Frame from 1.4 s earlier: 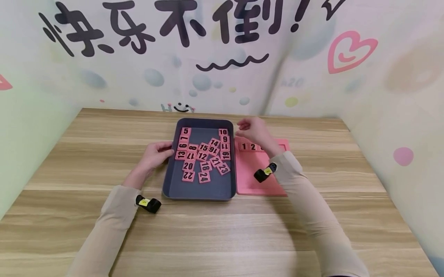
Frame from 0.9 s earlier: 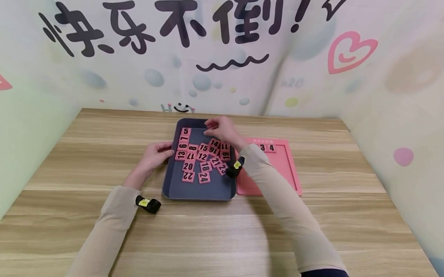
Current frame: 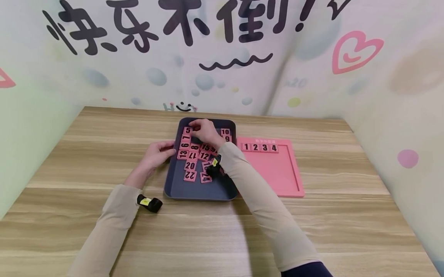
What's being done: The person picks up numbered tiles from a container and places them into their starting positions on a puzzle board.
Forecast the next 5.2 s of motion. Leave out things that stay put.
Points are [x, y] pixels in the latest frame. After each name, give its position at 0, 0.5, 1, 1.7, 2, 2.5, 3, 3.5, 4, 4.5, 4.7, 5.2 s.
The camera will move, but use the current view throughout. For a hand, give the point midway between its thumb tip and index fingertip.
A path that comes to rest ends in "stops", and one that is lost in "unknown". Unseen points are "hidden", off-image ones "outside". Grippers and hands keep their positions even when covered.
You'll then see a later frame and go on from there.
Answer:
pink number 5 tile: [188, 131] [188, 131] [189, 131] [205, 126] [223, 128] [256, 134] [277, 143] [287, 147] stops
right hand: [189, 128] [189, 130] [189, 130] [206, 126] [223, 128] [255, 134] [277, 144] [287, 149] [285, 150] [283, 146] [277, 140] [238, 134]

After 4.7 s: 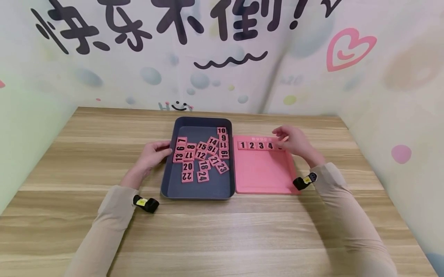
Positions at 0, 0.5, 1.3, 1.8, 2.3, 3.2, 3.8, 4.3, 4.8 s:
pink number 6 tile: [180, 149] [180, 149] [180, 149] [180, 149] [180, 149] [180, 148] [182, 144] [203, 139] [234, 141]
right hand: [272, 138] [233, 133] [187, 141] [180, 147] [180, 147] [179, 148] [181, 145] [201, 142] [232, 144]

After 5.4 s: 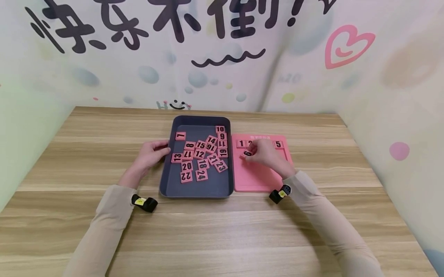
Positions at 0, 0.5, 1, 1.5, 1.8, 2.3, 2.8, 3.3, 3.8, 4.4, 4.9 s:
pink number 7 tile: [180, 136] [180, 136] [180, 136] [180, 136] [180, 136] [180, 136] [180, 136] [180, 137] [181, 132] [209, 127] [244, 140]
right hand: [245, 157] [245, 159] [246, 161] [244, 158] [233, 142] [191, 130] [183, 132] [180, 136] [182, 134] [209, 130] [243, 142]

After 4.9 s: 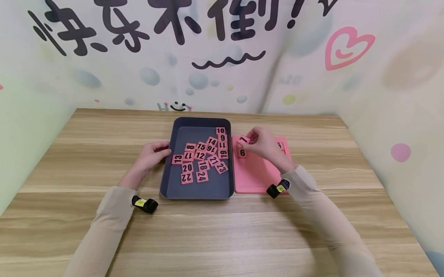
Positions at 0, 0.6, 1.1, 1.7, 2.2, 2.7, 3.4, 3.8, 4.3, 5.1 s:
pink number 7 tile: [244, 141] [256, 155] [252, 154] stops
pink number 8 tile: [190, 147] [190, 147] [190, 147] [190, 147] [190, 147] [190, 147] [189, 146] [189, 146] [191, 139] [240, 140]
right hand: [244, 143] [257, 158] [254, 160] [254, 158] [226, 136] [195, 139] [190, 145] [189, 147] [192, 141] [240, 142]

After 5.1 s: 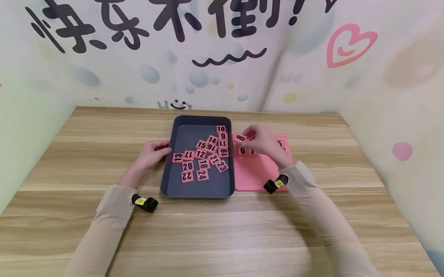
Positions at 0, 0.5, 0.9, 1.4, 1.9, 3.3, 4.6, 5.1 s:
pink number 8 tile: [241, 138] [263, 150] [265, 153] [261, 151] [261, 151] hidden [262, 151] [262, 151]
pink number 9 tile: [223, 136] [223, 136] [223, 136] [223, 136] [223, 136] [222, 136] [212, 136] [211, 136]
right hand: [240, 141] [263, 152] [264, 157] [263, 159] [265, 157] [218, 135] [208, 131] [209, 136]

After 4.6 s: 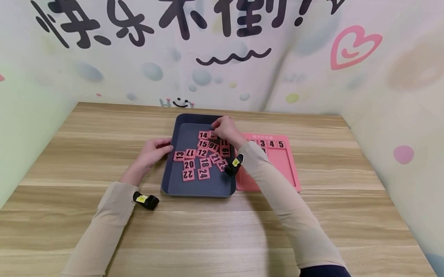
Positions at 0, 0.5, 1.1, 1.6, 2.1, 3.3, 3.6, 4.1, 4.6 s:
pink number 9 tile: [214, 135] [214, 135] [216, 129] [241, 134] [271, 146] [273, 152] stops
right hand: [211, 130] [211, 135] [214, 131] [240, 135] [268, 147] [274, 153] [267, 142] [229, 126] [216, 126]

